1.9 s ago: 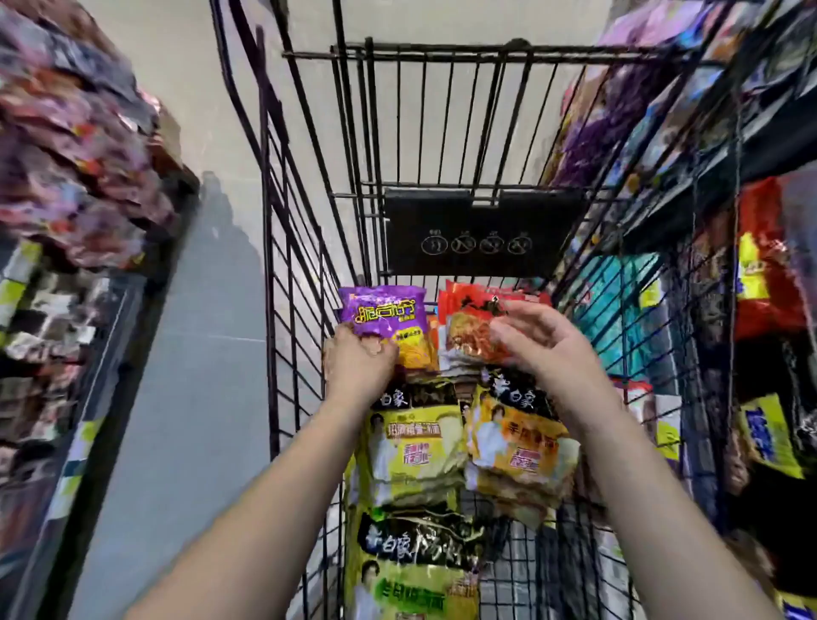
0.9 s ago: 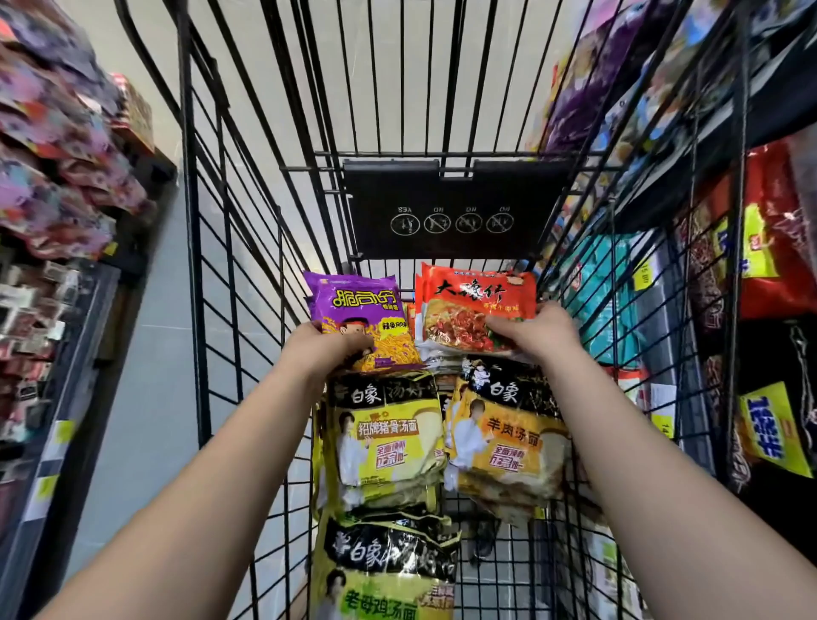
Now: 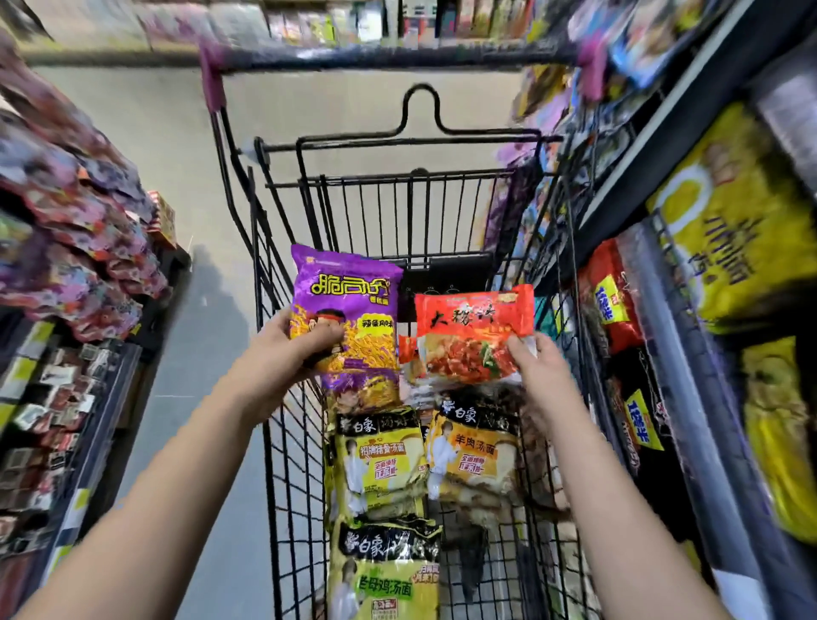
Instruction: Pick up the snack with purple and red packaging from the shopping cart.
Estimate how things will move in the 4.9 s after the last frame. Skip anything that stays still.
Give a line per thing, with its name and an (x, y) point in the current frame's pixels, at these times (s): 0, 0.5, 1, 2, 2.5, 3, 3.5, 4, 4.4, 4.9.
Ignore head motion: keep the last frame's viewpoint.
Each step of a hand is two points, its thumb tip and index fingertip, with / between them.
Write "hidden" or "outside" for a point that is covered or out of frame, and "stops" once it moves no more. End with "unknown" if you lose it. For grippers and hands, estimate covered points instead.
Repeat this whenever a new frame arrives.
purple snack packet: (346, 313) (321, 115) hidden hidden hidden hidden hidden hidden hidden hidden
red noodle snack packet: (475, 336) outside hidden hidden hidden hidden hidden hidden hidden hidden
left hand: (345, 333)/(333, 316) (276, 183)/(296, 145) unknown
right hand: (505, 333)/(518, 329) outside unknown

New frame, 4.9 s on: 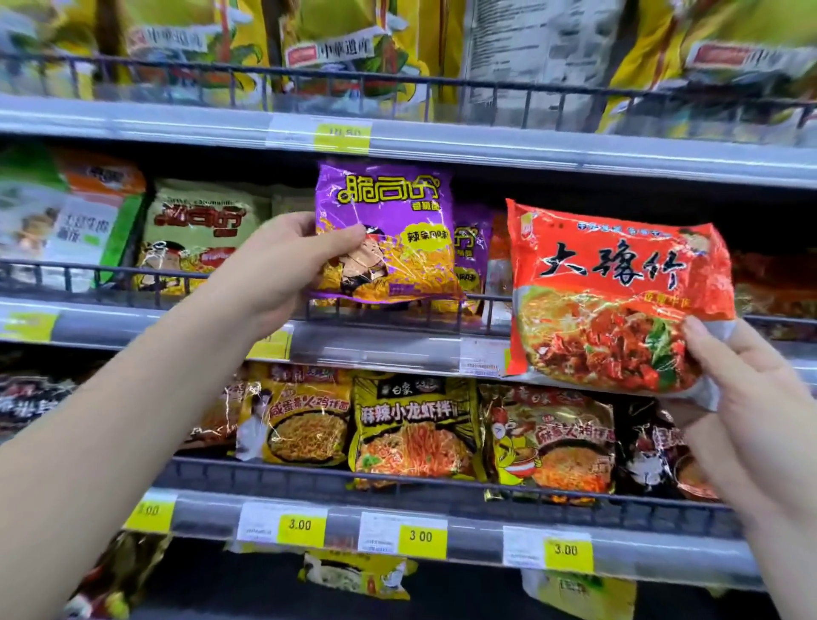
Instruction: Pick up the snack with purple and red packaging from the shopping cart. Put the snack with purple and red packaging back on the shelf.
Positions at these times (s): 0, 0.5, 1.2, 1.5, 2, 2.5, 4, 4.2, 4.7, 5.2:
purple snack packet: (386, 234) (409, 233) (419, 253) (411, 247) (411, 247) (411, 247) (411, 247) (411, 247) (411, 247) hidden
red noodle snack packet: (619, 303) (665, 311) (661, 323) (642, 310) (784, 306) outside outside outside hidden hidden
left hand: (362, 237)/(364, 234) (392, 243)/(385, 232) (406, 267)/(353, 234) (560, 275)/(517, 241) (722, 308)/(650, 276) (803, 261)/(760, 244) outside/(781, 248) (783, 288)/(740, 253) unknown
right hand: (686, 324)/(660, 317) (741, 328)/(707, 321) (731, 344)/(705, 343) (712, 329)/(691, 326) (804, 308)/(769, 305) outside outside (794, 293)/(766, 267) outside/(4, 435) unknown

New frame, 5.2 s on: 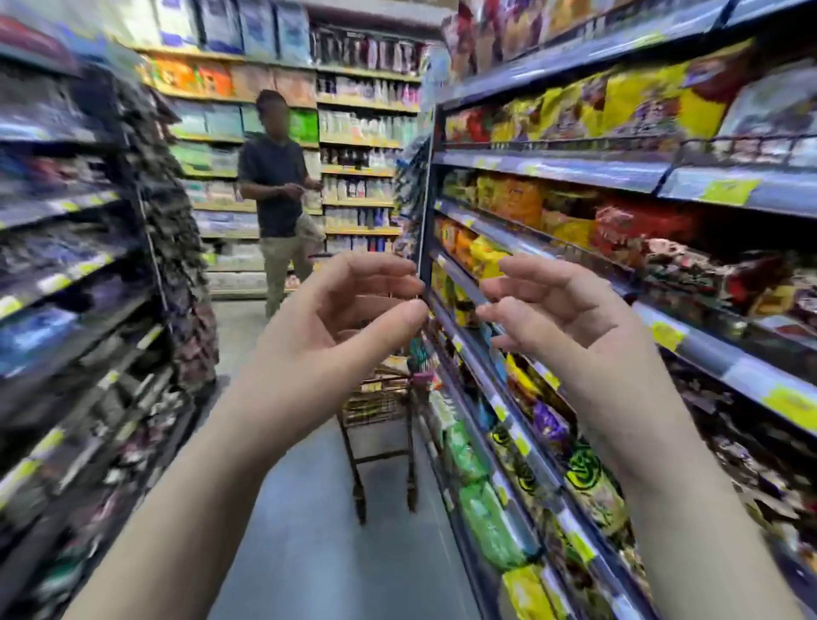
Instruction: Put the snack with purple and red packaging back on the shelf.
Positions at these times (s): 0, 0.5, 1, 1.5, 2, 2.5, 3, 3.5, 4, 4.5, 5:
purple snack packet: hidden (342, 353) (342, 353) (342, 353) (342, 353) (342, 353) (342, 353) (346, 346) (344, 332) (345, 317) (343, 302)
red noodle snack packet: hidden hidden (375, 349) (375, 349) (375, 349) (375, 349) (375, 349) (375, 349) (376, 348) (376, 350) (377, 326)
left hand: (413, 311)/(410, 275) (384, 230)/(379, 219) (344, 229)/(339, 226) (338, 243)/(338, 243) (353, 263)/(347, 265) (349, 320)/(340, 325) (346, 353)/(328, 354) (350, 347)/(339, 346) (346, 333)/(341, 332) (348, 314)/(343, 318) (345, 300)/(340, 303)
right hand: (511, 301)/(506, 262) (442, 235)/(439, 222) (380, 232)/(381, 228) (371, 242)/(370, 238) (377, 256)/(376, 259) (375, 289)/(375, 295) (381, 316)/(381, 318) (384, 325)/(388, 326) (380, 338)/(389, 341) (377, 346)/(385, 347) (380, 322)/(384, 325)

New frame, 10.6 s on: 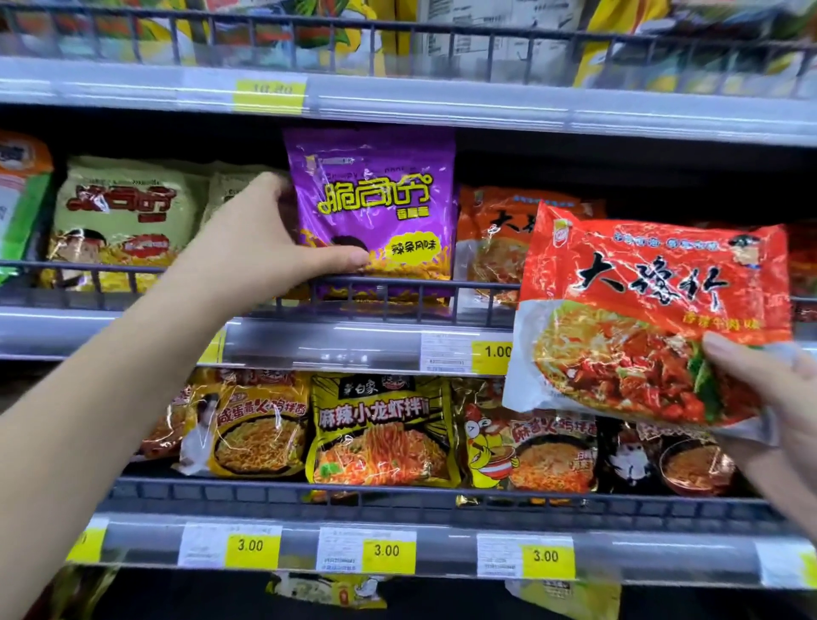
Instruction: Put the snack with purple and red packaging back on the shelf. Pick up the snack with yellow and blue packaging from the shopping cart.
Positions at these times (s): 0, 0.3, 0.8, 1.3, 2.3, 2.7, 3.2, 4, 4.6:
red noodle snack packet: hidden (672, 308) (768, 265) (787, 235) (748, 260) (748, 260) hidden hidden hidden

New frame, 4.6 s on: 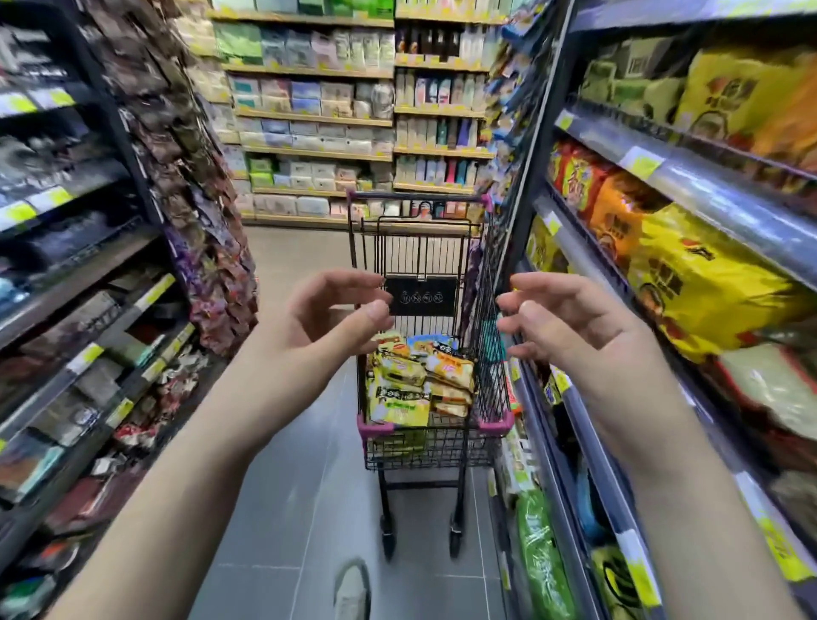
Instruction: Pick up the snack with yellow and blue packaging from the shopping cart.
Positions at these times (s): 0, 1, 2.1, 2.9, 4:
yellow-green snack packet: (389, 344) (389, 344) (390, 343) (396, 334) (396, 312)
left hand: (374, 306)/(379, 283) (395, 228)/(389, 236) (388, 350)/(370, 347) (397, 333)/(385, 336) (394, 309)/(388, 313)
right hand: (532, 301)/(516, 279) (444, 214)/(443, 217) (451, 300)/(451, 303) (446, 310)/(450, 312) (433, 332)/(438, 335)

